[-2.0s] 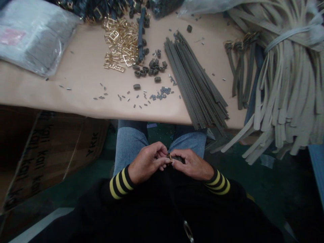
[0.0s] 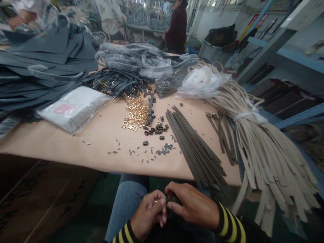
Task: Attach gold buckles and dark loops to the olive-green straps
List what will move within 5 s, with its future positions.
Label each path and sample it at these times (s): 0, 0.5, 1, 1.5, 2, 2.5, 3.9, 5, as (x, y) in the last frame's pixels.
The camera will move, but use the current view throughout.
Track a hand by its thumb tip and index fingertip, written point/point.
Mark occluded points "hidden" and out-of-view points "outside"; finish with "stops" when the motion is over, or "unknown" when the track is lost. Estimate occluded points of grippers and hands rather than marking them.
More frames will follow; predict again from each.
olive-green strap: (172, 199) (175, 197) (177, 194) (181, 206) (184, 206) (182, 207) (184, 211) hidden
gold buckle: (159, 200) (163, 201) (166, 201) (170, 201) (170, 202) hidden (170, 206) hidden
right hand: (172, 203)/(168, 198) (163, 136)/(159, 137) (182, 189)/(174, 192) (185, 206)/(181, 205) (182, 206)/(177, 203) (180, 207)/(176, 206) (178, 216)/(173, 204) (176, 221)/(181, 224)

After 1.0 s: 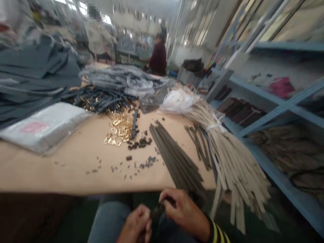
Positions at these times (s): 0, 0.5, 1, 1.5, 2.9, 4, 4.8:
olive-green strap: (159, 210) (163, 223) (167, 222) (166, 224) (168, 231) hidden (207, 143)
gold buckle: (151, 223) (155, 222) (155, 224) hidden (155, 230) hidden hidden
small dark loop: hidden (164, 222) (160, 223) (159, 226) (161, 230) hidden hidden
left hand: (151, 214)/(151, 223) (158, 224)/(155, 230) (159, 223)/(156, 232) (158, 221)/(158, 233) (160, 228)/(157, 233) (160, 236)/(161, 241) (135, 165)/(136, 161)
right hand: (165, 205)/(157, 210) (169, 224)/(165, 225) (166, 226)/(161, 223) (164, 227)/(160, 227) (162, 239)/(158, 226) outside (200, 132)/(200, 132)

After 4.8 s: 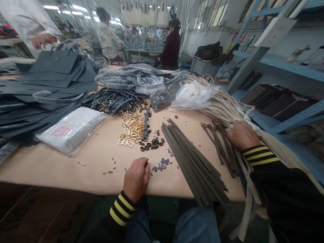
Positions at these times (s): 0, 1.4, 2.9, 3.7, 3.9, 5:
olive-green strap: (232, 143) (238, 157) stops
olive-green strap: hidden hidden (175, 238) (173, 234) (173, 228) (180, 215)
small dark loop: hidden hidden (169, 235) (167, 228) (168, 224) (158, 182)
left hand: (148, 165)/(149, 162) (146, 197)/(150, 206) (167, 237)/(171, 239) (166, 219)/(167, 224) (166, 219)/(168, 225) (159, 182)/(155, 184)

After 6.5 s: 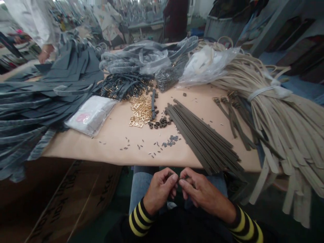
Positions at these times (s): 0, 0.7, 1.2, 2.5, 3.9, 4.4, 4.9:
olive-green strap: (182, 181) (181, 159) (180, 159) (189, 180) (190, 186) (192, 191) (195, 203)
gold buckle: hidden (139, 124) (140, 126) (182, 190) (182, 188) (183, 191) (186, 197)
left hand: (179, 175)/(176, 183) (138, 124)/(139, 124) (139, 127)/(138, 128) (187, 188)/(182, 192) (181, 186)/(180, 186) (182, 188)/(180, 194) (184, 195)/(181, 200)
right hand: (180, 182)/(182, 185) (179, 159)/(180, 165) (179, 160)/(180, 165) (185, 188)/(193, 199) (184, 191)/(191, 207) (194, 191)/(194, 195) (197, 203)/(199, 208)

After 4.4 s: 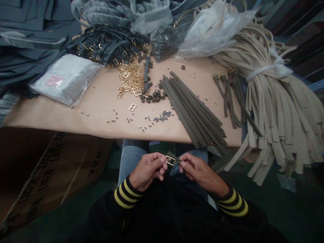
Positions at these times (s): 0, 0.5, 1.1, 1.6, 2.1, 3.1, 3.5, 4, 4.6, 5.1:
olive-green strap: (178, 161) (180, 170) (172, 168) (170, 166) (170, 165) (169, 164) (170, 162) (171, 171) stops
gold buckle: (170, 161) (172, 166) (177, 170) (175, 169) (175, 167) (174, 167) (174, 164) (174, 171) (171, 171) (171, 170)
left hand: (169, 158)/(166, 163) (170, 163)/(167, 168) (177, 169)/(174, 173) (173, 165)/(170, 166) (173, 163)/(170, 166) (171, 166)/(171, 167) (169, 166)/(173, 161) (168, 169)/(167, 171) (172, 171)/(166, 172) (173, 169)/(169, 167)
right hand: (180, 161)/(180, 164) (182, 170)/(182, 174) (176, 169)/(174, 166) (175, 169)/(175, 169) (176, 167)/(174, 168) (174, 167)/(177, 167) (172, 163)/(173, 167) (171, 172)/(174, 174) (170, 171)/(171, 173) (169, 169)/(170, 172)

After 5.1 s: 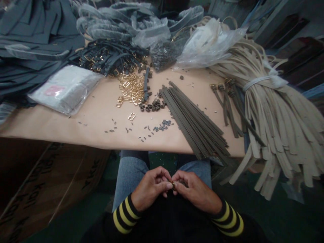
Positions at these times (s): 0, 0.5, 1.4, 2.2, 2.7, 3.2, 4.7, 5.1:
olive-green strap: (173, 185) (170, 185) hidden (178, 187) (183, 193) (182, 192) (172, 175) (176, 172)
gold buckle: (173, 184) (170, 184) hidden (171, 187) (169, 193) (169, 192) hidden hidden
small dark loop: hidden hidden hidden hidden hidden hidden (141, 108) (160, 150)
left hand: (176, 185)/(171, 181) (173, 183)/(166, 181) (177, 188)/(163, 187) (170, 189)/(166, 184) (171, 194)/(169, 189) (171, 191)/(168, 187) (165, 174)/(162, 180) (165, 172)/(162, 180)
right hand: (171, 184)/(172, 187) (170, 186)/(171, 188) (169, 191)/(171, 192) (176, 187)/(175, 189) (178, 198)/(180, 201) (173, 193)/(179, 199) (145, 108)/(145, 112) (158, 148)/(158, 149)

